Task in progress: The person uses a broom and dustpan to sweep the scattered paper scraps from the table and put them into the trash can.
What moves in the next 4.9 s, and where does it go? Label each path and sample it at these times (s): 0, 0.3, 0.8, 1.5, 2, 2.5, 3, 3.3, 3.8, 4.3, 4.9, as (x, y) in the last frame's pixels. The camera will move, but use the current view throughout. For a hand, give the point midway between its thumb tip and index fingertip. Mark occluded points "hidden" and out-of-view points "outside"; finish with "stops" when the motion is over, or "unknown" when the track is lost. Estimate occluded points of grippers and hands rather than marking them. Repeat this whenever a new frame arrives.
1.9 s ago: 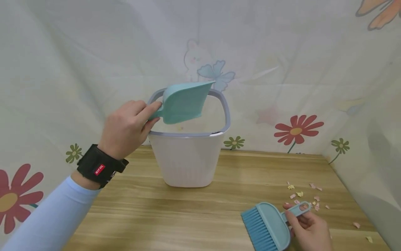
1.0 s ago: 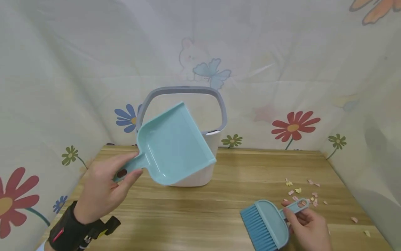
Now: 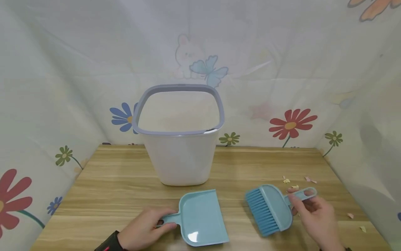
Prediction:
small blue hand broom: (274, 208) (293, 182) (290, 191) (239, 195) (238, 180) (232, 194) (245, 190) (257, 198) (236, 198) (237, 203) (228, 221)
bunch of pastel paper scraps: hidden (288, 209) (287, 209) (243, 211) (240, 211) (241, 211) (241, 212) (241, 212) (217, 216) (193, 220) (189, 224)
left hand: (183, 219) (185, 217) (184, 215) (190, 213) (189, 216) (186, 218) (186, 219) (188, 219) stops
right hand: (290, 191) (304, 176) (295, 190) (245, 190) (242, 179) (242, 193) (250, 182) (256, 185) (235, 194) (243, 185) (237, 196)

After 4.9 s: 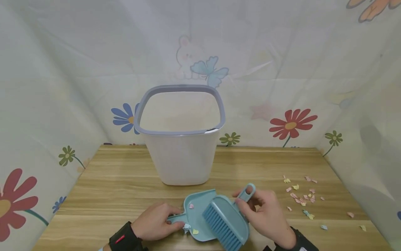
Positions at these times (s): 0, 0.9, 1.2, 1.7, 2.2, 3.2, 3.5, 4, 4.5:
light blue dustpan: (200, 215) (202, 216) (191, 217) (146, 207) (98, 157) (101, 86) (132, 85) (171, 99) (170, 100)
small blue hand broom: (229, 220) (237, 214) (253, 214) (277, 215) (286, 219) stops
bunch of pastel paper scraps: (190, 222) (197, 209) (186, 210) (141, 200) (92, 153) (122, 104) (144, 107) (169, 118) hidden
left hand: (190, 216) (189, 217) (178, 215) (130, 208) (79, 168) (91, 102) (118, 99) (153, 109) (153, 112)
right hand: (237, 195) (247, 189) (263, 190) (287, 193) (296, 196) stops

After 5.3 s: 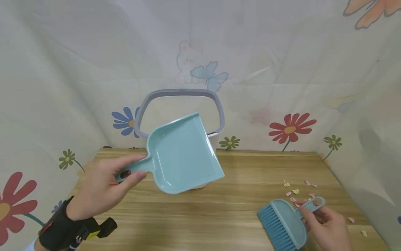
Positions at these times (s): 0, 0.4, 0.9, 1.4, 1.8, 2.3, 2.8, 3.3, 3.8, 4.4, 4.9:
light blue dustpan: (180, 155) (193, 200) (198, 218) (198, 219) (199, 218) (201, 217) stops
small blue hand broom: (286, 222) (309, 213) (320, 217) (292, 202) (263, 204) (274, 175) (269, 182) (243, 187) (243, 179) (238, 187) (241, 183)
bunch of pastel paper scraps: hidden hidden (295, 202) (272, 203) (255, 204) (243, 196) (243, 196) (242, 197) (241, 197) (239, 201) (231, 207)
left hand: (153, 165) (167, 202) (180, 219) (183, 218) (185, 219) (186, 219) stops
right hand: (300, 201) (326, 196) (328, 202) (295, 199) (268, 191) (277, 172) (271, 183) (247, 185) (249, 181) (246, 182) (246, 183)

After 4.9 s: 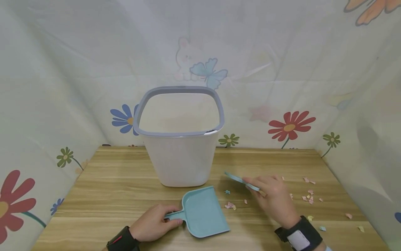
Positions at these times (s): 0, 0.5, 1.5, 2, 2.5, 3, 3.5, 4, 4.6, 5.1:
light blue dustpan: (202, 212) (202, 212) (206, 222) (200, 219) stops
small blue hand broom: (240, 181) (232, 195) (237, 188) (250, 197) (239, 210) (245, 197) (282, 174) (270, 178) (225, 198) (238, 195)
bunch of pastel paper scraps: (231, 205) (230, 206) (204, 225) (198, 223) (197, 225) (197, 225) (197, 225) (197, 225) (201, 224) (200, 223)
right hand: (245, 181) (234, 193) (249, 173) (255, 182) (237, 194) (251, 182) (286, 169) (274, 173) (233, 180) (241, 176)

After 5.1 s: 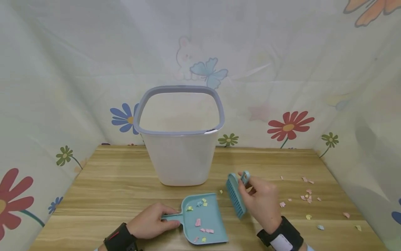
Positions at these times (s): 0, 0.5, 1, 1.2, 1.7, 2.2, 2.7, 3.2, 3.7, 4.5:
light blue dustpan: (200, 219) (198, 215) (199, 215) (199, 215) (185, 216) (131, 202) (89, 149) (98, 101) (149, 92) (173, 96)
small blue hand broom: (237, 194) (228, 189) (232, 202) (237, 203) (250, 210) (263, 218) (266, 218) stops
bunch of pastel paper scraps: (199, 222) (198, 218) (198, 218) (198, 218) (185, 218) (134, 203) (91, 150) (98, 116) (148, 111) hidden
left hand: (186, 217) (185, 215) (185, 215) (185, 215) (170, 213) (115, 206) (69, 163) (79, 119) (133, 107) (154, 111)
right hand: (241, 175) (230, 184) (235, 181) (240, 181) (256, 186) (274, 195) (280, 198) stops

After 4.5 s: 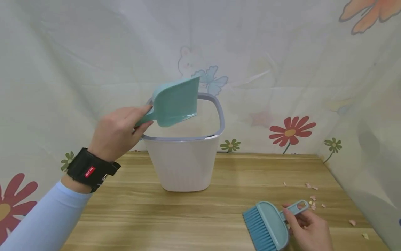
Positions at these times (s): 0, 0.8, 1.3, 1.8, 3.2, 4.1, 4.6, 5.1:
light blue dustpan: (174, 102) (179, 151) (197, 204) (204, 222) stops
small blue hand broom: (270, 225) (270, 225) (309, 227) hidden (276, 169) (250, 191) (245, 191) (248, 192)
bunch of pastel paper scraps: hidden hidden hidden (245, 202) (245, 202) (245, 202) (245, 202) (239, 208)
left hand: (155, 117) (154, 164) (173, 205) (186, 221) (188, 221) stops
right hand: (283, 204) (284, 205) (327, 211) unknown

